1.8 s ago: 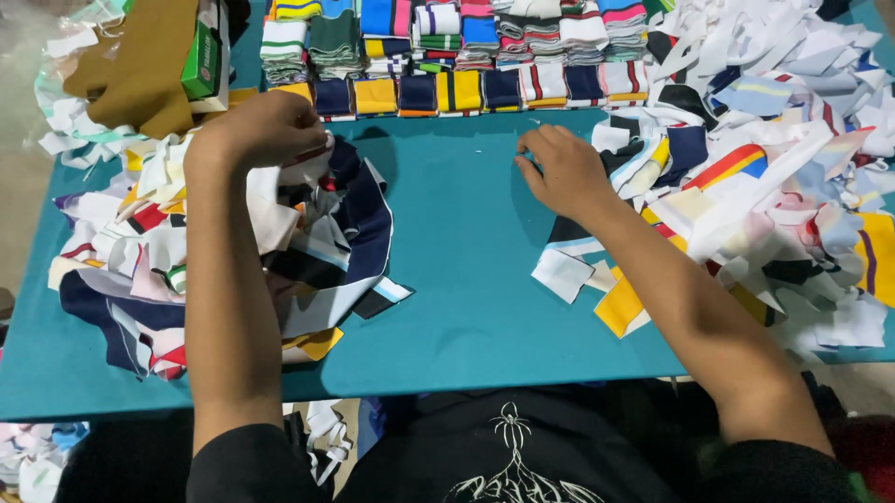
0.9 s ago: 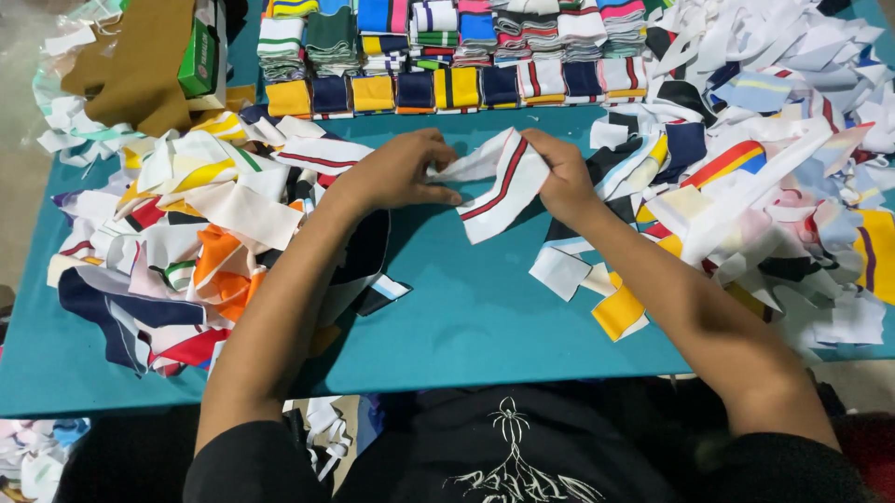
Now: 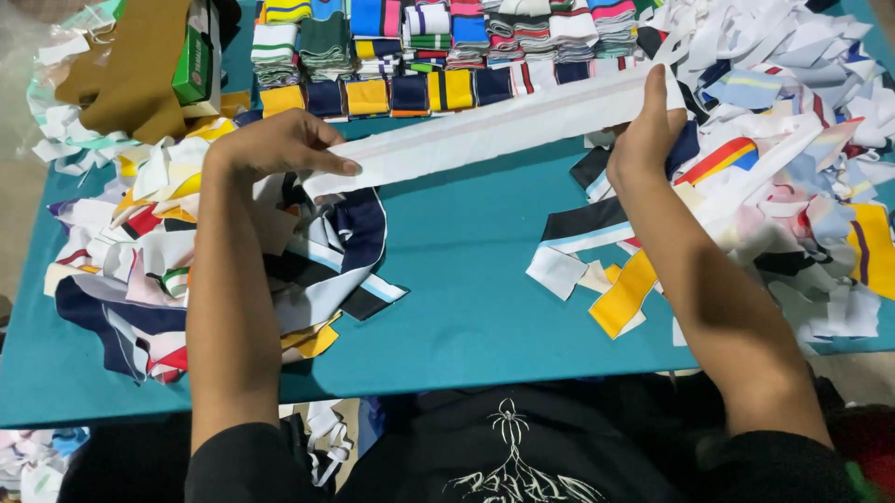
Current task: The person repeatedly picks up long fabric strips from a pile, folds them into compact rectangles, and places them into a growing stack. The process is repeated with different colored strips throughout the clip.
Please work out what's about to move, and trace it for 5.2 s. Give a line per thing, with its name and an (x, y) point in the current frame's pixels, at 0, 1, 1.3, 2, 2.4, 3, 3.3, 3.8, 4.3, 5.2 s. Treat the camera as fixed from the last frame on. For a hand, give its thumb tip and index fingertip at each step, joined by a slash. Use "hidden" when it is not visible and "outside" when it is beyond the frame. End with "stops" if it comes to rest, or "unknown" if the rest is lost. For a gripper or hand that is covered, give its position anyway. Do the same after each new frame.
white fabric strip with red stripe: (496, 129) (519, 200) (520, 197) (503, 223) (486, 231) stops
left hand: (356, 172)/(317, 171) (459, 208)/(463, 198) (494, 222)/(501, 172) (512, 197)/(498, 117) (491, 190)/(508, 168) (484, 153)/(481, 156) (487, 158)/(488, 150) (486, 165)/(487, 156) (490, 164)/(488, 156) (485, 153)/(487, 161)
right hand: (662, 68)/(657, 93) (575, 92)/(600, 99) (562, 109)/(566, 111) (510, 141)/(514, 142) (492, 163)/(483, 158) (493, 171)/(486, 144) (497, 157)/(487, 148) (492, 160)/(483, 158) (499, 149)/(489, 153) (502, 148)/(495, 167)

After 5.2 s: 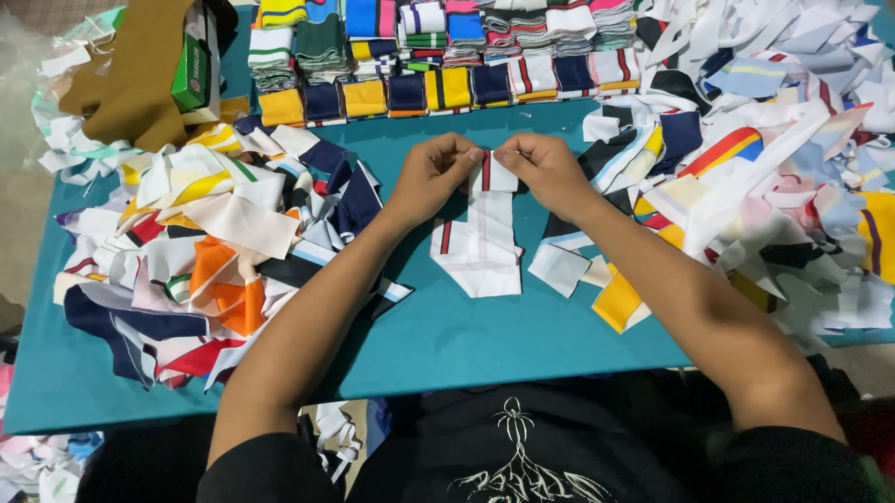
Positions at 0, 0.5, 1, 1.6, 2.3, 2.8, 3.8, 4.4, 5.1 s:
white fabric strip with red stripe: (489, 232) (488, 234) (489, 231) (488, 233) (486, 225) (487, 222) (492, 226) (493, 220) (493, 214)
left hand: (483, 153)/(485, 160) (491, 160)/(492, 159) (483, 154)/(484, 153) (484, 153)/(484, 159) (483, 156)/(473, 167) (482, 160)/(479, 160) (487, 171)/(488, 156) (488, 164)/(487, 155) (491, 163)/(493, 155)
right hand: (500, 147)/(494, 166) (489, 159)/(481, 165) (496, 146)/(489, 157) (496, 147)/(487, 155) (495, 149)/(493, 152) (493, 151)/(492, 158) (512, 146)/(494, 129) (496, 153)/(491, 154) (490, 155)/(490, 156)

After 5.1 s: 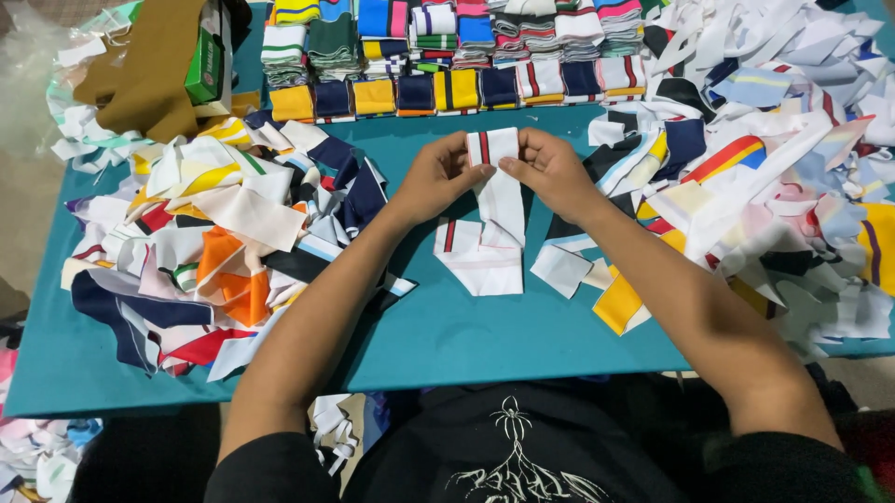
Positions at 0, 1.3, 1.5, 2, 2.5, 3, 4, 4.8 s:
white fabric strip with red stripe: (496, 215) (493, 219) (492, 217) (490, 206) (490, 204) (489, 207) (491, 196) (487, 205)
right hand: (495, 157)/(495, 158) (503, 158)/(497, 159) (500, 159)/(497, 159) (496, 159)/(495, 157) (504, 158)/(499, 152) (521, 159)/(502, 149) (498, 154)/(492, 153) (517, 155)/(498, 138)

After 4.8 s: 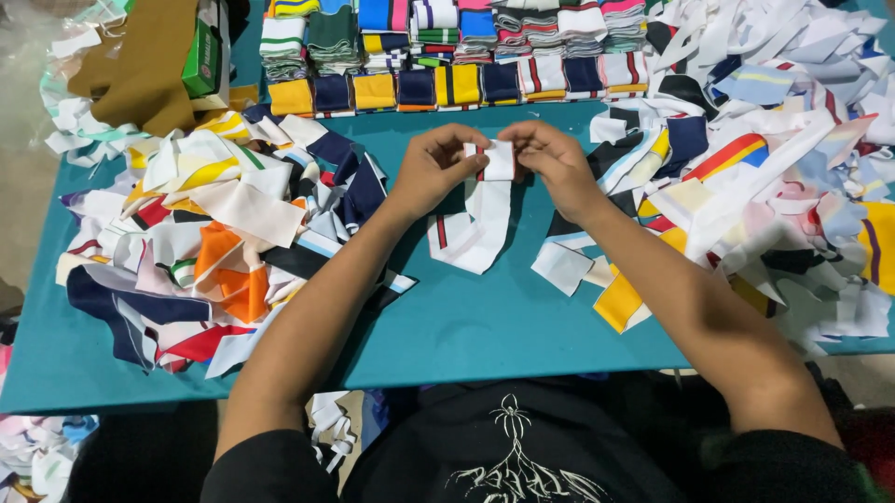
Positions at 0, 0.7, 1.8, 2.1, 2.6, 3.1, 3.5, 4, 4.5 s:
white fabric strip with red stripe: (488, 201) (491, 188) (488, 190) (489, 183) (490, 173) (484, 180) (492, 173) (494, 170) (540, 135)
left hand: (488, 158)/(495, 138) (488, 152)/(489, 152) (496, 165)/(496, 130) (490, 150)/(491, 150) (492, 151)/(495, 139) (490, 159)/(494, 144) (502, 157)/(494, 116) (490, 158)/(491, 149) (515, 193)/(518, 186)
right hand: (518, 151)/(499, 134) (493, 155)/(493, 157) (505, 156)/(497, 149) (498, 156)/(489, 149) (502, 150)/(494, 137) (518, 144)/(502, 132) (513, 146)/(503, 151) (502, 157)/(490, 160) (565, 102)/(564, 94)

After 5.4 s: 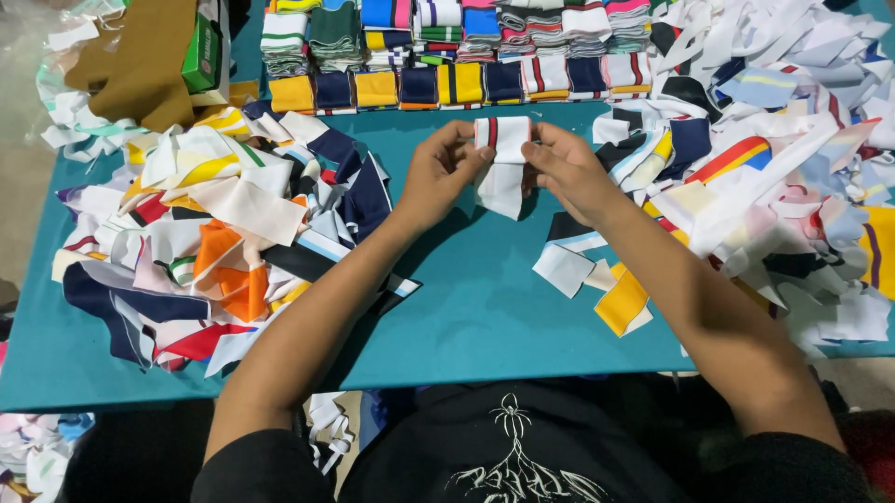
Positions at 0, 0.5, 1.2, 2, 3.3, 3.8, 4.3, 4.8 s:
white fabric strip with red stripe: (503, 156) (507, 174) (503, 162) (503, 167) (499, 159) (486, 78) (459, 79) (456, 83)
left hand: (489, 148)/(490, 140) (481, 160)/(502, 153) (499, 163)/(499, 159) (496, 164)/(505, 146) (484, 151)/(484, 144) (501, 197)/(498, 190) stops
right hand: (520, 142)/(507, 143) (532, 156)/(514, 152) (512, 152)/(499, 149) (519, 151)/(506, 133) (515, 152)/(510, 154) (504, 68)/(504, 76) (470, 66)/(487, 82) (473, 70)/(487, 88)

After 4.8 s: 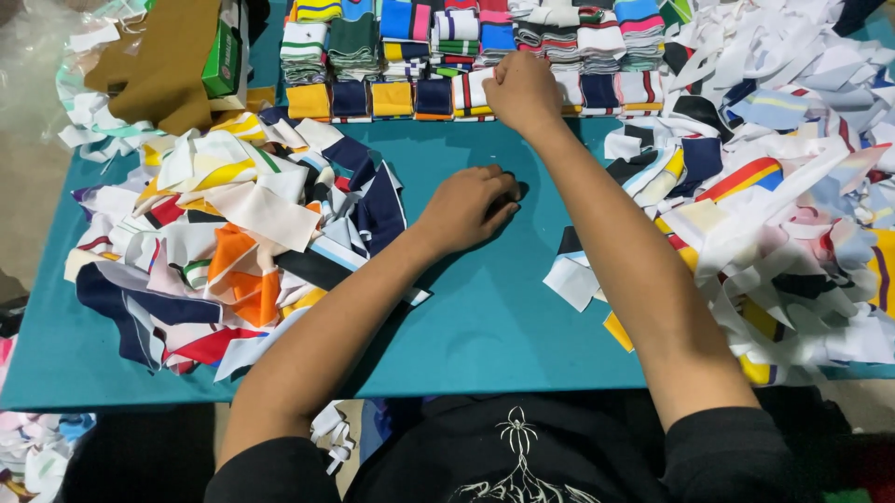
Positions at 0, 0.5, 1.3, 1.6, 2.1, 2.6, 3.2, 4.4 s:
black fabric strip with light blue and white stripes: (319, 264) (319, 264) (319, 264) (319, 264) (319, 264) (361, 190) (355, 198) (525, 161)
left hand: (514, 206)/(514, 197) (513, 205)/(513, 199) (511, 201)/(511, 196) (499, 196)/(498, 188) (278, 188)/(275, 156) (337, 164)/(338, 150) (347, 146)/(322, 123) (375, 222)/(376, 198)
right hand: (489, 78)/(504, 97) (462, 85)/(469, 64) (526, 167)/(535, 168) (527, 165)/(535, 167) (528, 163)/(536, 169) (527, 164)/(535, 168) (529, 165)/(533, 167) (591, 115)/(577, 129)

